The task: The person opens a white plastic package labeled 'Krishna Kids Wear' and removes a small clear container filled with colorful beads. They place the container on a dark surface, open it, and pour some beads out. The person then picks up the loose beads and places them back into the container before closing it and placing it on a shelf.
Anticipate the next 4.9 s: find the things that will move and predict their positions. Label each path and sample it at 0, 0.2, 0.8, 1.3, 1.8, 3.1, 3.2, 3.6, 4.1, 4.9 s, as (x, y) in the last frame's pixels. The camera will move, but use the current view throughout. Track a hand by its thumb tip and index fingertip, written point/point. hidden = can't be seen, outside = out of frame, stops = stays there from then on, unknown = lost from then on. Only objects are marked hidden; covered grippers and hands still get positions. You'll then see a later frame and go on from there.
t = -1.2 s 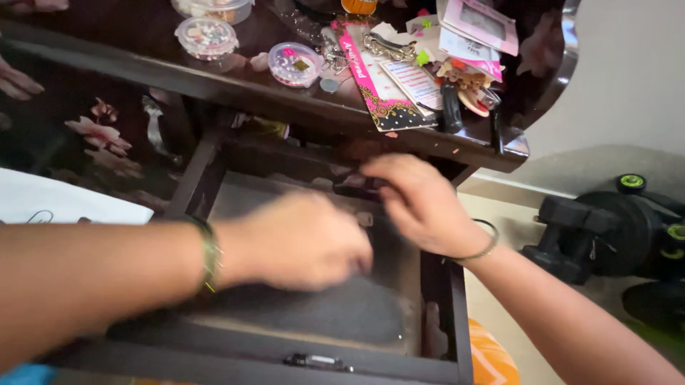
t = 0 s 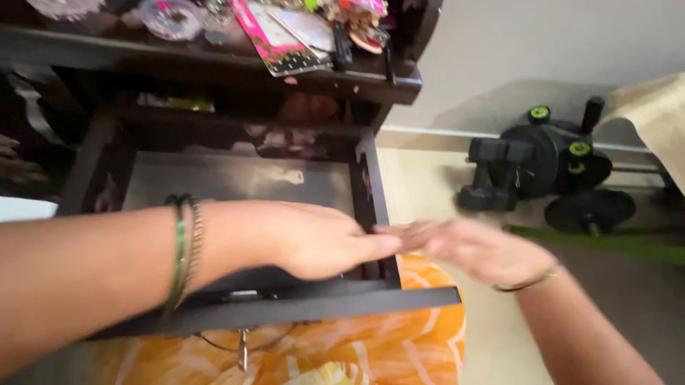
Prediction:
white Krishna Kids Wear plastic bag: (24, 209) (24, 209) (24, 209) (24, 209) outside outside outside outside (334, 100) (271, 167)
left hand: (393, 259)/(370, 257) (425, 364)/(444, 267) outside/(54, 300) outside outside outside outside outside (105, 123)/(117, 113) (203, 246)/(228, 224)
right hand: (427, 236)/(387, 215) (494, 208)/(443, 180) (304, 323)/(312, 233) outside/(111, 337) outside outside outside (44, 189)/(5, 175) (448, 133)/(428, 75) (367, 251)/(351, 229)

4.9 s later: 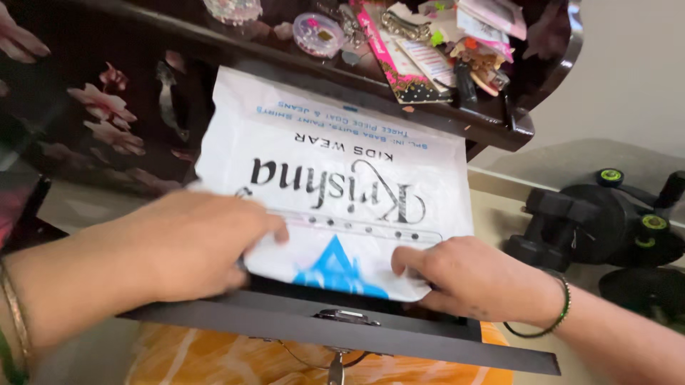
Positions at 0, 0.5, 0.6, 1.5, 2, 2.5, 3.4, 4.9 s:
white Krishna Kids Wear plastic bag: (334, 187) (344, 204) (343, 204) (325, 232) (335, 220) (337, 218) (314, 213) (328, 232)
left hand: (246, 257)/(275, 236) (232, 260)/(227, 257) (230, 257)/(227, 255) (240, 274)/(301, 176) (226, 269)/(285, 184) (290, 265)/(335, 228) (343, 296)/(363, 300) (216, 285)/(261, 197)
right hand: (416, 301)/(402, 270) (421, 289)/(424, 284) (418, 298)/(424, 293) (418, 286)/(393, 199) (428, 292)/(397, 211) (412, 292)/(414, 258) (428, 297)/(412, 289) (316, 198)/(277, 173)

